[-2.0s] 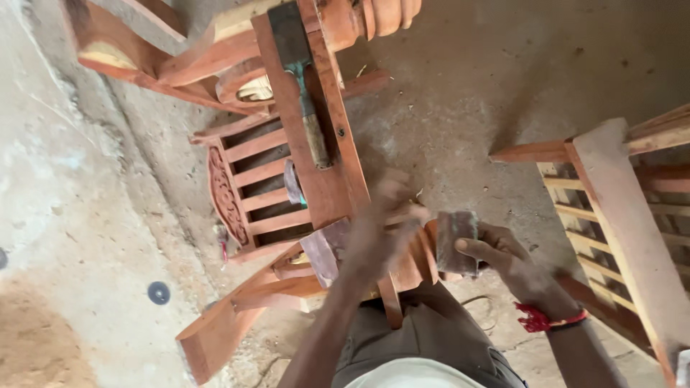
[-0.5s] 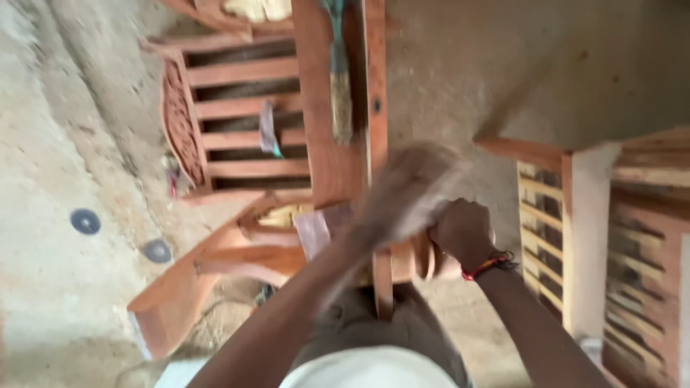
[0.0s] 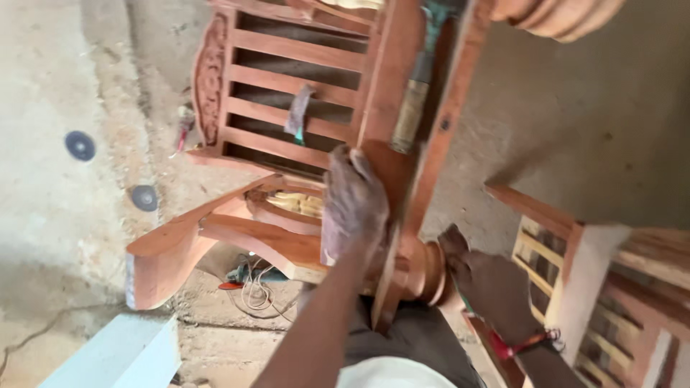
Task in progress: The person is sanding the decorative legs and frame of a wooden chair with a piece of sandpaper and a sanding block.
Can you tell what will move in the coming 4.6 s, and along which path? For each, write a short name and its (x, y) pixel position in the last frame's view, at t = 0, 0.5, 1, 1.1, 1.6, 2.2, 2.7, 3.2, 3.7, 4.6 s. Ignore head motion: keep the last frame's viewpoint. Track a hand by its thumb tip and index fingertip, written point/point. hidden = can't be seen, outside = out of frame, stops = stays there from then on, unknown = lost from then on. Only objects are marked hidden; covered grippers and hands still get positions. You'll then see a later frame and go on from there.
green-backed sandpaper strip: (459, 275) (455, 254) (460, 259) (455, 264) (449, 251) (463, 254) (498, 217) (521, 299) (516, 285) (496, 320)
left hand: (359, 150)/(346, 146) (360, 145)/(351, 146) (365, 146)/(353, 154) (364, 146)/(352, 153) (364, 147)/(353, 155) (361, 140)/(350, 145) (376, 149)/(346, 142) (547, 257)/(525, 242) (537, 248)/(499, 226) (486, 247)/(483, 238)
right hand: (457, 258)/(467, 268) (456, 273)/(465, 257) (493, 291)/(463, 247) (463, 275)/(455, 251) (437, 295)/(458, 255) (467, 286)/(458, 277) (520, 238)/(514, 225) (528, 309)/(509, 289) (525, 322)/(557, 298) outside/(515, 378)

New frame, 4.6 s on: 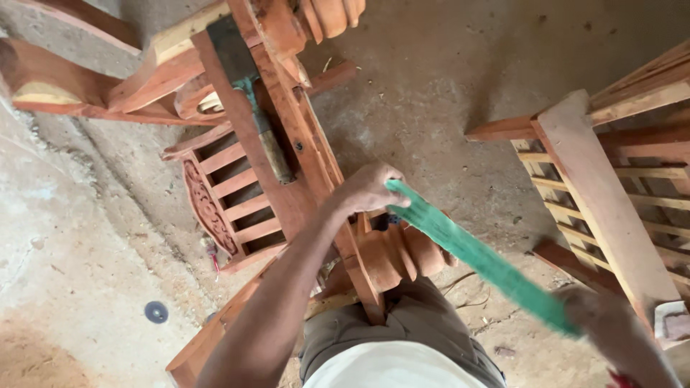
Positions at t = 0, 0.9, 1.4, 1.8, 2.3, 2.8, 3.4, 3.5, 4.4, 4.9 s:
green-backed sandpaper strip: (477, 257) (435, 254) (434, 282) (423, 268) (433, 251) (429, 251) (426, 261) (424, 267) (432, 236) (411, 238)
left hand: (406, 207)/(404, 200) (463, 252)/(427, 205) (442, 287)/(415, 206) (452, 249)/(424, 214) (426, 184)/(410, 196) (417, 178)/(408, 184) (414, 199)/(410, 203) (415, 210)/(410, 216) (403, 227)/(393, 169) (373, 245)/(381, 215)
right hand: (559, 304)/(552, 296) (412, 301)/(427, 290) (440, 315)/(453, 289) (444, 275)/(452, 255) (436, 290)/(441, 256) (441, 286)/(446, 252) (434, 275)/(439, 246) (434, 273)/(438, 245) (436, 272)/(432, 236) (436, 242)/(425, 219)

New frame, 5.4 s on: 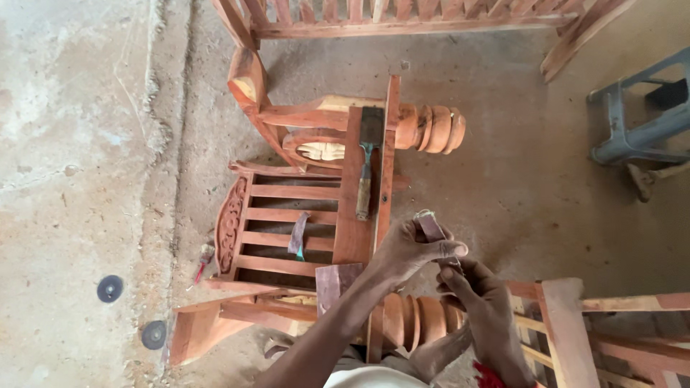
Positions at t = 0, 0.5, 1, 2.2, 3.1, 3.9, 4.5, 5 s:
green-backed sandpaper strip: (440, 241) (462, 254) (464, 270) (458, 323) (506, 318) (501, 340) (472, 315) (469, 318)
left hand: (460, 253)/(456, 244) (467, 254)/(466, 254) (443, 239)/(434, 235) (401, 261)/(402, 247) (497, 300)/(494, 304) (490, 293)/(488, 293) (425, 227)/(427, 221) (424, 226)/(422, 217)
right hand: (448, 276)/(445, 266) (476, 273)/(468, 260) (472, 280)/(468, 265) (438, 294)/(456, 301) (490, 317)/(505, 304) (497, 315)/(487, 306) (473, 311)/(472, 314) (464, 318)/(462, 304)

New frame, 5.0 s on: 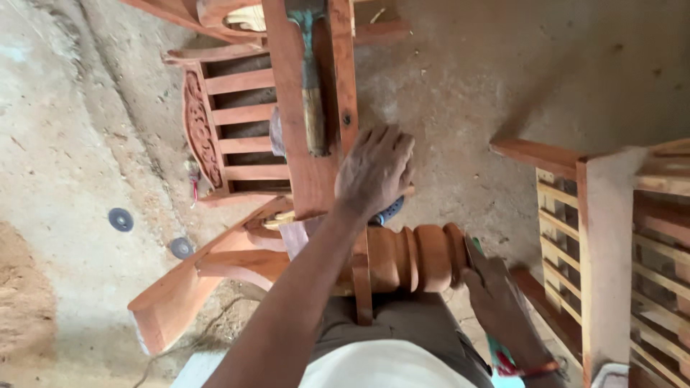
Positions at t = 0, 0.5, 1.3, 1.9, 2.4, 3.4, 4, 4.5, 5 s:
green-backed sandpaper strip: (477, 261) (476, 260) (478, 250) (492, 271) (478, 257) (484, 277) (487, 280) (482, 246) (502, 325)
left hand: (408, 160)/(404, 146) (410, 163)/(406, 147) (414, 160)/(406, 152) (418, 157)/(406, 151) (424, 161)/(411, 155) (433, 178)/(420, 168) (463, 307)/(458, 229) (466, 304)/(457, 232) (466, 293)/(463, 255)
right hand: (469, 264)/(469, 240) (472, 267)/(471, 244) (471, 226)/(470, 238) (467, 230)/(466, 232) (472, 245)/(467, 247) (488, 275)/(486, 246) (487, 291)/(483, 270) (482, 257)/(472, 247) (495, 341)/(498, 321)

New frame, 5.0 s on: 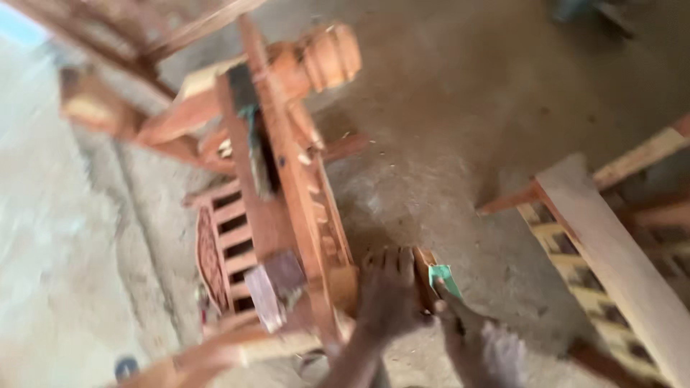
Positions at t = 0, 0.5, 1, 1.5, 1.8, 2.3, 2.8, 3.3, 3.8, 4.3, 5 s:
green-backed sandpaper strip: (445, 285) (429, 253) (460, 325) (428, 262) (432, 287) (441, 283) (433, 273) (444, 263) (445, 296) (423, 257) (430, 264)
left hand: (435, 295)/(415, 253) (435, 315)/(416, 254) (436, 312)/(417, 263) (430, 327)/(415, 276) (434, 322)/(410, 270) (431, 321)/(412, 263) (432, 328)/(412, 268) (431, 315)/(412, 259) (439, 318)/(417, 267) (433, 318)/(412, 266) (437, 324)/(416, 269)
right hand: (442, 303)/(442, 284) (429, 262)/(430, 264) (455, 340)/(453, 311) (433, 277)/(432, 280) (447, 284)/(454, 297) (440, 300)/(439, 292) (437, 278)/(443, 277) (444, 286)/(449, 287) (445, 303)/(444, 295) (437, 270)/(438, 278) (446, 297)/(438, 272)

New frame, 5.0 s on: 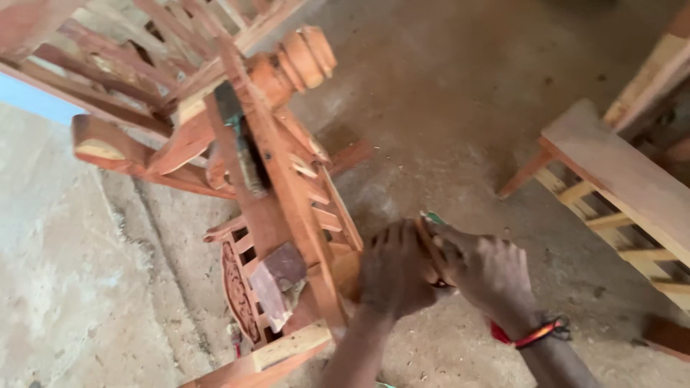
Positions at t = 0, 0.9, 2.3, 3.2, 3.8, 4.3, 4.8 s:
green-backed sandpaper strip: (436, 224) (461, 246) (423, 216) (442, 229) (459, 265) (449, 235) (462, 267)
left hand: (454, 285)/(419, 230) (452, 294)/(413, 224) (455, 286)/(424, 228) (448, 286)/(419, 232) (453, 291)/(421, 221) (454, 291)/(423, 227) (451, 288)/(428, 220)
right hand: (459, 255)/(446, 232) (481, 287)/(462, 246) (439, 241)/(431, 233) (451, 261)/(447, 253) (460, 289)/(457, 258) (464, 276)/(447, 238) (471, 293)/(454, 256)

